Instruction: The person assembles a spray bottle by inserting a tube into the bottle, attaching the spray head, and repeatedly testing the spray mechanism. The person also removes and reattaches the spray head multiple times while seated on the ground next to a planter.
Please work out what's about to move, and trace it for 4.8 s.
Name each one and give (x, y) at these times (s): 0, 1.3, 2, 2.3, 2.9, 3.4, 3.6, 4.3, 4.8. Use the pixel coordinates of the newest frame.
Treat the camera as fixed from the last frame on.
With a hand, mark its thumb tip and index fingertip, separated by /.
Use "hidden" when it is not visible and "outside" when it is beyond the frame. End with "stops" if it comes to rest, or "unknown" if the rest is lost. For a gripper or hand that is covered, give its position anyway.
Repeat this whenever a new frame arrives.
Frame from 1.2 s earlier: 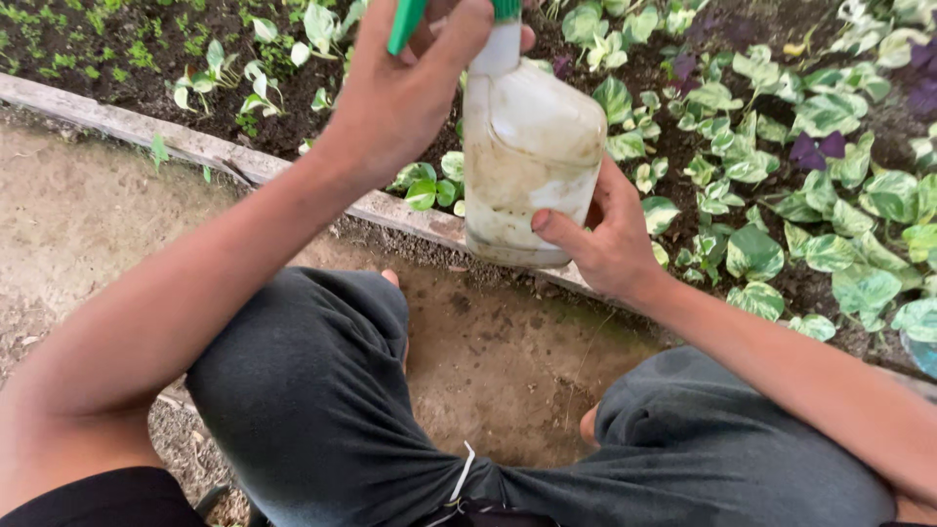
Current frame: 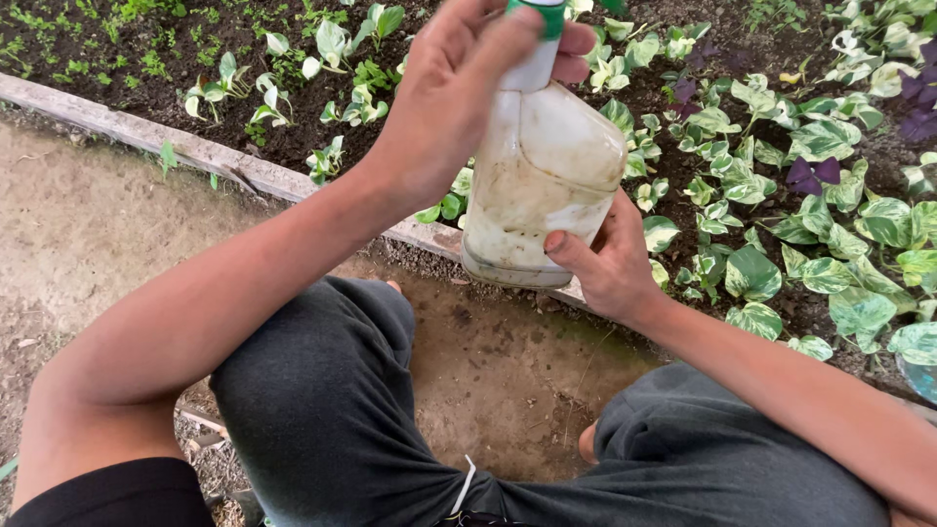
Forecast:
white spray bottle with green trigger: (537, 164) (535, 203) (520, 256) (553, 272) (611, 270) (624, 258) (621, 259) (617, 262) (598, 233)
left hand: (523, 19)/outside (499, 43)/(530, 66) (578, 172)/(556, 137) (564, 236)/(543, 217) (504, 261)/(493, 259) (499, 234)/(485, 239) (501, 239)/(485, 246) (493, 248)/(479, 257) (490, 249)/(473, 259)
right hand: (551, 242)/(553, 179) (590, 224)/(542, 198) (506, 239)/(537, 135) (552, 225)/(552, 203) (647, 184)/(620, 198) (691, 146)/(652, 166) (692, 150)/(654, 169) (691, 186)/(662, 196) (591, 193)/(600, 202)

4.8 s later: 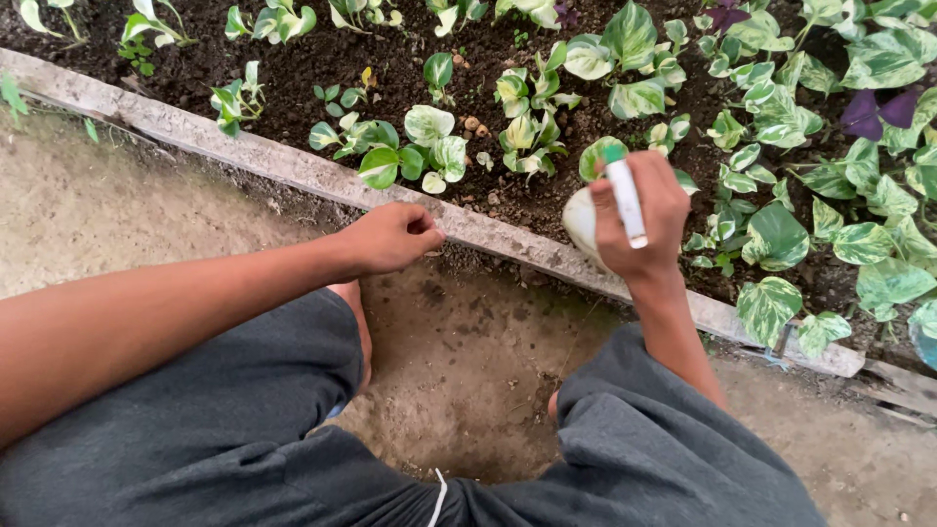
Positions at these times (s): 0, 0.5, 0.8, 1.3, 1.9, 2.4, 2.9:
white spray bottle with green trigger: (600, 220) (586, 228) (580, 225) (577, 224) (585, 223) (561, 209) (528, 210)
left hand: (458, 233)/(437, 242) (454, 234)/(436, 241) (451, 235)/(433, 243) (445, 236)/(430, 246) (443, 236)/(427, 247) (444, 240)/(427, 239) (579, 291)/(549, 182)
right hand: (594, 166)/(604, 173) (493, 209)/(505, 196) (481, 202)/(496, 192) (476, 197)/(493, 193) (494, 198)/(508, 186) (514, 186)/(527, 181) (499, 188)/(529, 153)

